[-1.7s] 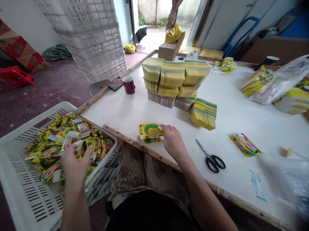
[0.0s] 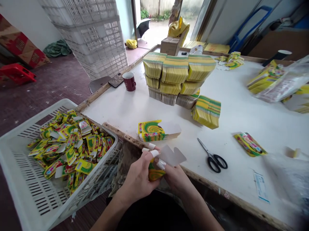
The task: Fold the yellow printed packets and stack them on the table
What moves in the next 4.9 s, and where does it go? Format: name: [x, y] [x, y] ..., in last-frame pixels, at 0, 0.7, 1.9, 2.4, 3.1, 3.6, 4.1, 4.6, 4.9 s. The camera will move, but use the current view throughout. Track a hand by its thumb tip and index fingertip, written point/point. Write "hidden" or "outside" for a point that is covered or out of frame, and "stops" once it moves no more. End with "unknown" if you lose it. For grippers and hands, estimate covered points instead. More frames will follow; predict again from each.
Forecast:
yellow printed packet: [158, 166] [148, 153] [148, 153] [152, 156] [147, 154] [83, 143] hidden hidden hidden
yellow printed packet: [152, 128] [152, 128] [152, 128] [152, 128] [152, 128] [152, 127] [128, 152] [131, 153] [145, 155]
left hand: [158, 176]/[156, 153] [145, 154]/[136, 144] [143, 152]/[136, 146] [147, 158]/[139, 151] [139, 154]/[133, 149] [99, 143]/[89, 139] [105, 154]/[130, 137] [112, 157]/[138, 140] [137, 150]/[138, 145]
right hand: [156, 158]/[151, 146] [160, 159]/[160, 141] [158, 159]/[160, 138] [164, 152]/[169, 134] [162, 147]/[158, 137] [165, 134]/[160, 124] [136, 168]/[141, 146] [137, 167]/[139, 153] [147, 159]/[145, 150]

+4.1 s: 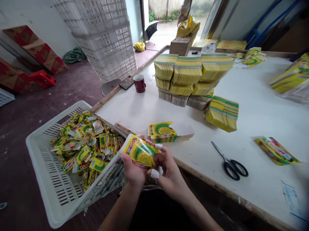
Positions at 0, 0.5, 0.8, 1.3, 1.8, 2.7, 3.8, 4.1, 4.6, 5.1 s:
yellow printed packet: [141, 152] [144, 153] [158, 156] [155, 161] [169, 162] [159, 153] [158, 155] [161, 153] [159, 154] [86, 152]
left hand: [122, 153]/[143, 138] [128, 156]/[150, 141] [150, 151]/[151, 146] [140, 158]/[143, 139] [168, 172]/[162, 147] [156, 153]/[148, 147] [155, 152]/[147, 147] [156, 152]/[150, 148] [154, 152]/[150, 148] [112, 142]/[104, 139]
right hand: [149, 168]/[154, 147] [151, 167]/[152, 154] [161, 160]/[157, 151] [174, 163]/[162, 162] [173, 156]/[168, 145] [173, 159]/[168, 149] [169, 165]/[165, 156] [172, 155]/[175, 137] [174, 149]/[167, 146] [178, 137]/[170, 125]

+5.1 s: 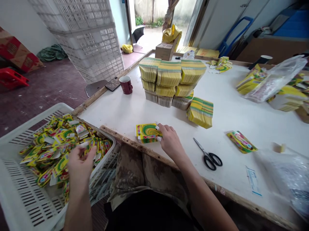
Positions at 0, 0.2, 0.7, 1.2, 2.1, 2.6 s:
yellow printed packet: [148, 130] [148, 132] [131, 153] [143, 165] [151, 161] [143, 157]
left hand: [96, 146]/[87, 144] [130, 152]/[129, 143] [114, 157]/[132, 147] unknown
right hand: [163, 136]/[156, 125] [158, 141]/[158, 126] [137, 169]/[138, 152] [153, 165]/[144, 167] [151, 164]/[145, 148] [153, 163]/[148, 151]

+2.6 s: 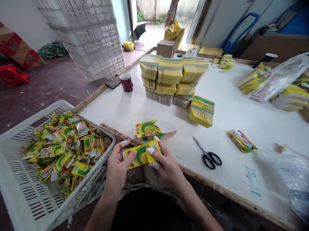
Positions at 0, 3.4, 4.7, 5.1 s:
yellow printed packet: [148, 128] [148, 157] [136, 146] [135, 145]
left hand: [137, 151]/[129, 142] [149, 170]/[142, 148] [131, 146]/[123, 139] [131, 143]/[124, 137]
right hand: [152, 160]/[147, 148] [156, 168]/[164, 147] [153, 152]/[148, 134] [149, 151]/[144, 134]

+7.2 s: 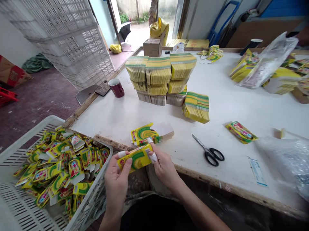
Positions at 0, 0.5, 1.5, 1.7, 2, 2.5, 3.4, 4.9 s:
yellow printed packet: [137, 158] [115, 156] [72, 151] stops
yellow printed packet: [144, 133] [145, 133] [131, 167] [137, 168] [147, 165] [152, 169] [138, 158] [80, 163]
right hand: [150, 153]/[146, 141] [160, 137]/[152, 126] [154, 161]/[145, 165] [151, 171]/[140, 175] [154, 159]/[152, 141] [153, 158]/[141, 149] [151, 163]/[144, 153] [159, 137]/[152, 126]

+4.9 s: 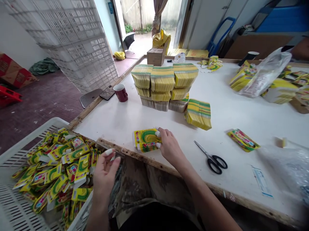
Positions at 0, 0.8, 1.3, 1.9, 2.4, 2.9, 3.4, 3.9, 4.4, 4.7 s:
yellow printed packet: [147, 137] [132, 162] [143, 170] [156, 176] [148, 163] [143, 165] [144, 164] [146, 162] [133, 163] [94, 158]
right hand: [162, 143]/[156, 131] [141, 176]/[140, 161] [153, 173]/[146, 175] [152, 170]/[144, 156] [160, 165]/[154, 149] [156, 171]/[149, 165] [157, 170]/[150, 165] [156, 164]/[160, 143] [160, 156]/[153, 147] [159, 142]/[154, 132]

